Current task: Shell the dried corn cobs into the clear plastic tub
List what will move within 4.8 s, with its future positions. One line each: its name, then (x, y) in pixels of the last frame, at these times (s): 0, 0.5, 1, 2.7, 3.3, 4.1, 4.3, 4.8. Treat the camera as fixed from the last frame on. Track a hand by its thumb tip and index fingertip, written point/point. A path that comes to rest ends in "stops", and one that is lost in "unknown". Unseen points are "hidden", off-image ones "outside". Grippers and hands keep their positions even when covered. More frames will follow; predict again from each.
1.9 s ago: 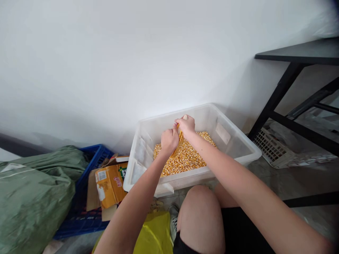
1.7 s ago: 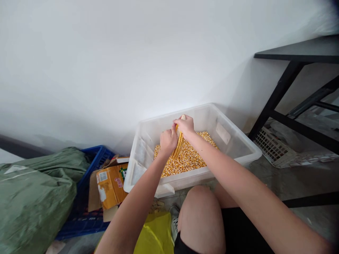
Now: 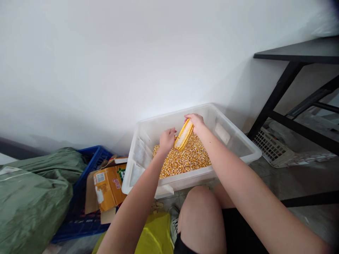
dried yellow corn cob: (184, 135) (184, 132) (185, 131) (177, 138) (177, 139) (174, 142) stops
left hand: (174, 127)/(177, 133) (185, 130)/(181, 139) (183, 128)/(181, 140) (175, 126)/(170, 120) (168, 124)/(169, 121) (160, 121)/(167, 123) stops
right hand: (185, 116)/(188, 116) (186, 118)/(189, 117) (185, 118)/(191, 116) (166, 120)/(163, 127) (166, 124)/(165, 127) (163, 125)/(161, 128) (165, 125)/(162, 130) (165, 126)/(164, 131)

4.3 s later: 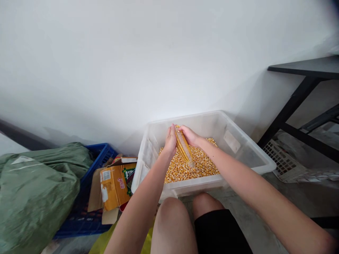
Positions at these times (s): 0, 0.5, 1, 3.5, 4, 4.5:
dried yellow corn cob: (183, 146) (183, 146) (178, 143) (179, 152) (181, 151) (183, 151)
left hand: (173, 124)/(178, 126) (173, 124)/(178, 126) (160, 124)/(172, 128) (170, 126)/(176, 130) (167, 125)/(176, 129) (176, 124)/(180, 131)

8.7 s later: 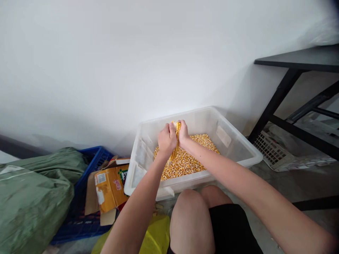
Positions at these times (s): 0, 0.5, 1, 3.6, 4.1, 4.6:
dried yellow corn cob: (175, 140) (177, 139) (180, 133) (194, 126) stops
left hand: (172, 124)/(174, 130) (165, 123)/(172, 128) (179, 127)/(177, 134) (185, 131)/(187, 130) (187, 133)/(188, 132) (184, 130)/(187, 134)
right hand: (179, 119)/(177, 125) (182, 116)/(179, 123) (186, 117)/(183, 121) (205, 119)/(198, 116) stops

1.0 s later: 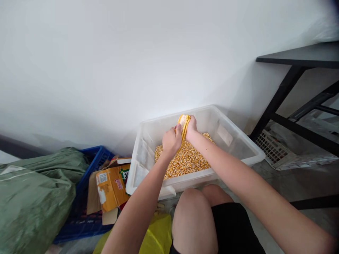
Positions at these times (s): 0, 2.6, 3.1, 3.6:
dried yellow corn cob: (182, 132) (196, 125) stops
left hand: (180, 126)/(178, 133) (186, 130)/(188, 129) (188, 131)/(190, 131) (185, 129)/(188, 133)
right hand: (187, 116)/(184, 120) (206, 117)/(199, 115) stops

